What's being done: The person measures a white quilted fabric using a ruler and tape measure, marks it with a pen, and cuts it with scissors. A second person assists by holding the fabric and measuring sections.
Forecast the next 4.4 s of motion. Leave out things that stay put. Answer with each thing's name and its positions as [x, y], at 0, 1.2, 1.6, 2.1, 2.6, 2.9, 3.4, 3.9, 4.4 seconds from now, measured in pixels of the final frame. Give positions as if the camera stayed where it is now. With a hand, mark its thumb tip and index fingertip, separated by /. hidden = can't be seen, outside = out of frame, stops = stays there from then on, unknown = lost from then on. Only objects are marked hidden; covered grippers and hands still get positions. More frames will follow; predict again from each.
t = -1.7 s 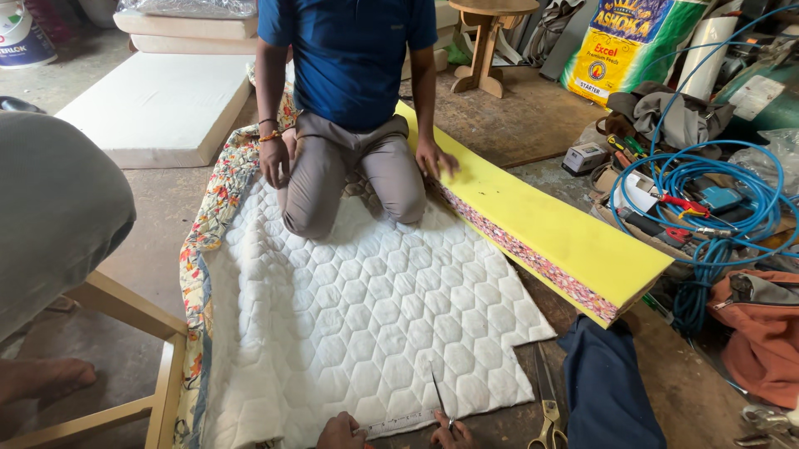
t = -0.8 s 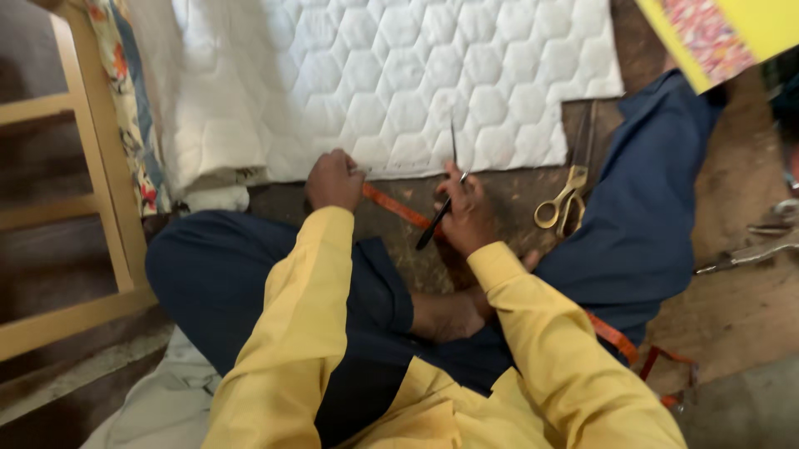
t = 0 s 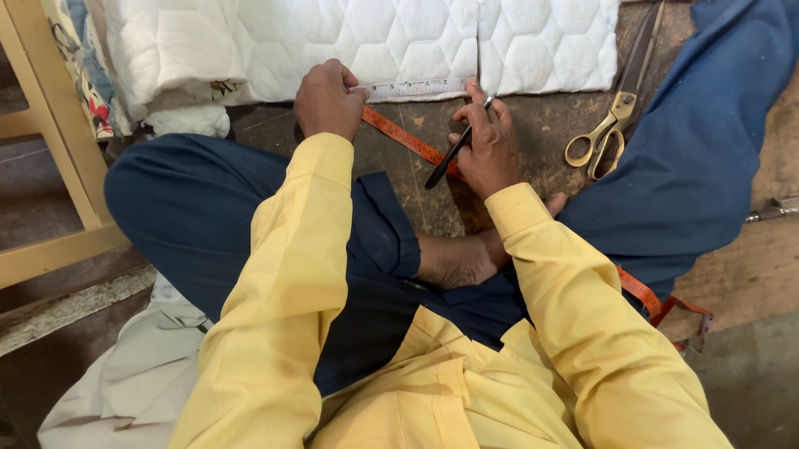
orange and white tape measure: [406, 138] [417, 139] [533, 208] [528, 194] [537, 196] [532, 196] [521, 205] [488, 199] [476, 186]
black pen: [458, 143] [466, 137] [475, 162] [449, 203] [462, 205] [455, 201] [450, 177] [416, 185] [376, 169]
left hand: [364, 94]/[349, 90] [370, 87]/[367, 81] [445, 159]/[442, 156] [434, 110]/[435, 108] [441, 102]/[448, 122] [446, 98]/[445, 80] [447, 28]/outside [353, 13]/outside [323, 20]/[314, 4]
right hand: [459, 133]/[465, 122] [461, 131]/[471, 111] [463, 134]/[459, 136] [428, 171]/[440, 165] [442, 170]/[456, 164] [435, 170]/[448, 164] [449, 156]/[460, 152] [404, 175]/[417, 164] [362, 162]/[358, 151]

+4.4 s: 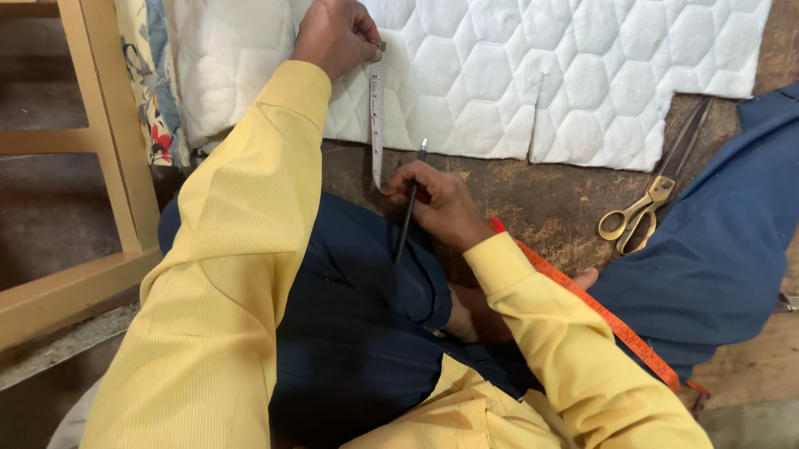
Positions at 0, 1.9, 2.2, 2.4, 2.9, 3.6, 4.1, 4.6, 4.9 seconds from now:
orange and white tape measure: [506, 234] [482, 266] [483, 266] [483, 266] [486, 264] [423, 231] stops
black pen: [409, 206] [389, 238] [390, 239] [389, 241] [390, 238] [447, 63] [432, 53] stops
left hand: [377, 57]/[371, 41] [376, 47]/[366, 54] [373, 51]/[368, 57] [372, 59]/[368, 58] [377, 67]/[369, 60] [374, 74]/[360, 44] stops
right hand: [397, 197]/[395, 186] [383, 218]/[380, 212] [382, 222]/[380, 214] [381, 223]/[378, 215] [379, 224]/[378, 218] [416, 49]/[404, 53] [399, 44]/[392, 52] [401, 44]/[397, 52] [403, 42]/[399, 51]

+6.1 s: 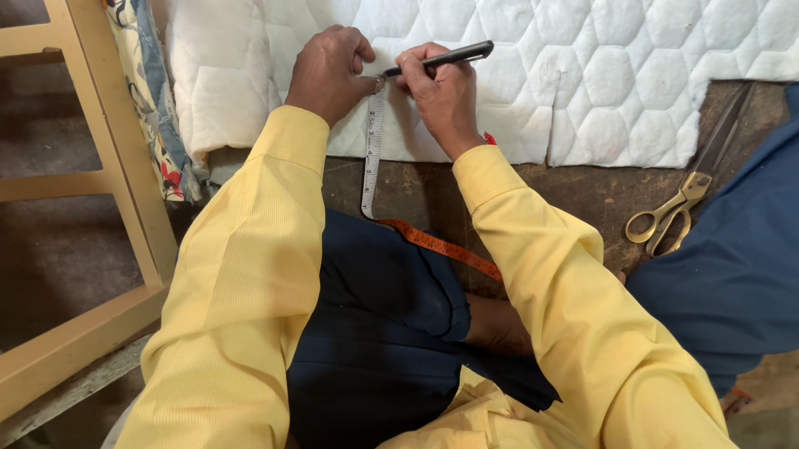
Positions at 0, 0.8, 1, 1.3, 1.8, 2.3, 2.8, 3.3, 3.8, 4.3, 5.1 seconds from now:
orange and white tape measure: [431, 242] [434, 245] [444, 245] [456, 251] [538, 293] stops
black pen: [437, 61] [495, 118] [508, 214] [512, 245] [516, 256] stops
brass-handled scissors: [695, 186] [695, 186] [695, 186] [695, 186] [696, 188] [693, 190] [649, 250] [641, 198] [635, 110] [639, 90] [633, 83]
white quilted fabric: [489, 77] [489, 77] [489, 77] [489, 77] [489, 77] [489, 77] [489, 77] [487, 63] [489, 20] [455, 12] [470, 5]
left hand: [374, 88]/[364, 63] [379, 90]/[366, 64] [383, 90]/[372, 71] [416, 179]/[414, 171] [369, 88]/[360, 58] [338, 83]/[332, 61] [540, 182]/[546, 136] [519, 138]/[516, 125] [536, 167]/[544, 144] [536, 160]/[547, 133] [535, 159]/[545, 129]
right hand: [407, 55]/[402, 65] [464, 102]/[453, 100] [486, 198]/[488, 180] [502, 252]/[510, 223] [640, 224]/[664, 209] [665, 218]/[680, 211] [660, 285]/[620, 305] [685, 225]/[653, 261] [669, 153]/[693, 158] [672, 136]/[721, 108] [683, 115]/[703, 106]

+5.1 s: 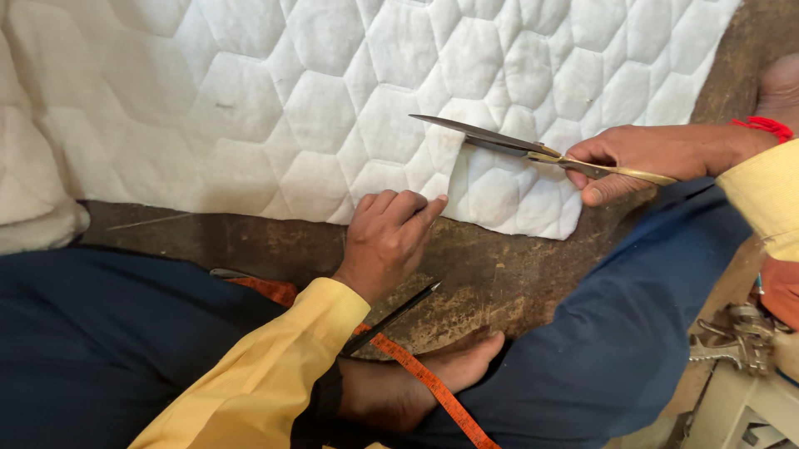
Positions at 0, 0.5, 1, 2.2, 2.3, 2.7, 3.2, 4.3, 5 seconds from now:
brass-handled scissors: [541, 152] [545, 146] [556, 144] [551, 149] [547, 149] [548, 151] [552, 151] [602, 264] [592, 205]
white quilted fabric: [350, 100] [310, 121] [286, 100] [328, 119] [327, 120] [335, 123] [340, 122] [300, 266] [300, 266]
left hand: [428, 224]/[443, 196] [426, 225]/[441, 199] [424, 224]/[444, 197] [428, 230]/[445, 201] [429, 229]/[446, 201] [432, 230]/[447, 201] [433, 232]/[449, 202] [421, 279]/[435, 254] [169, 210]/[179, 196]
right hand: [576, 207]/[592, 191] [577, 195]/[605, 176] [578, 196]/[616, 177] [579, 205]/[616, 185] [572, 209]/[609, 187] [570, 210]/[608, 186] [571, 209]/[608, 187] [575, 286]/[596, 291] [561, 233]/[584, 232]

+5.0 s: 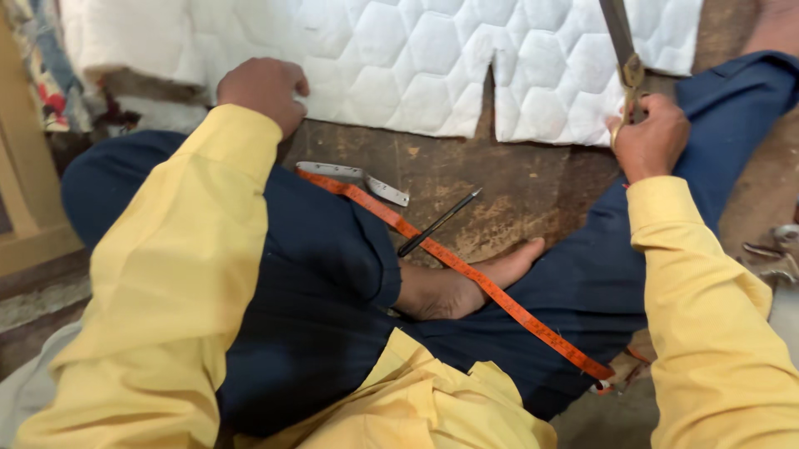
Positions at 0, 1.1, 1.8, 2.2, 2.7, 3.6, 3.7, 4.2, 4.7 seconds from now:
orange and white tape measure: [456, 263] [457, 254] [493, 248] [495, 256] [463, 231] [444, 224] stops
black pen: [439, 222] [434, 222] [500, 231] [504, 236] [528, 161] [344, 139] stops
brass-handled scissors: [630, 72] [610, 85] stops
left hand: [297, 99]/[303, 91] [393, 179]/[404, 169] [393, 162]/[392, 156] [399, 156]/[398, 149] [420, 160]/[420, 151] [300, 16]/[294, 5] stops
right hand: [608, 121]/[630, 113] [473, 212]/[463, 200] [506, 224]/[509, 209] [523, 229]/[518, 218] [515, 137]/[513, 124] [308, 167]/[314, 161] [307, 171]/[310, 163] stops

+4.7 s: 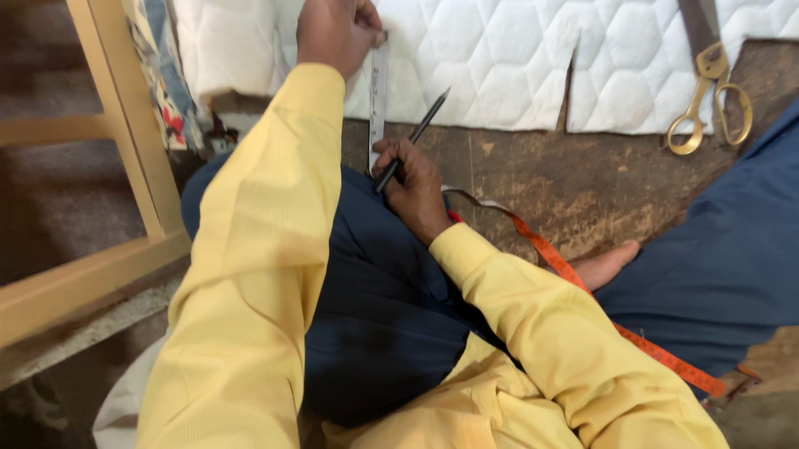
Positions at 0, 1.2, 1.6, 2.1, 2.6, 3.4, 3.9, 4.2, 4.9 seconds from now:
orange and white tape measure: [521, 226] [526, 219] [526, 225] [438, 191] [441, 192] [442, 193] [518, 220] [514, 219] [553, 262]
black pen: [413, 140] [419, 131] [419, 137] [473, 47] [453, 22] [453, 14] [510, 122] [522, 207] [547, 197]
brass-handled scissors: [712, 61] [712, 61] [712, 61] [712, 61] [712, 61] [712, 61] [712, 61] [712, 61] [730, 63]
white quilted fabric: [481, 62] [481, 62] [481, 62] [481, 62] [481, 62] [481, 62] [481, 62] [481, 62] [498, 16]
left hand: [380, 32]/[372, 25] [386, 21]/[381, 21] [393, 31]/[381, 16] [394, 37]/[382, 15] [395, 39]/[383, 16] [396, 40]/[384, 20] [391, 45]/[383, 37] [449, 214]/[449, 203] [544, 111]/[548, 90]
right hand: [381, 174]/[382, 164] [388, 172]/[388, 160] [391, 164]/[389, 147] [486, 37]/[458, 38] outside/[438, 13] outside/[436, 12] [497, 135]/[490, 118] [549, 250]/[521, 221] [683, 142]/[722, 104]

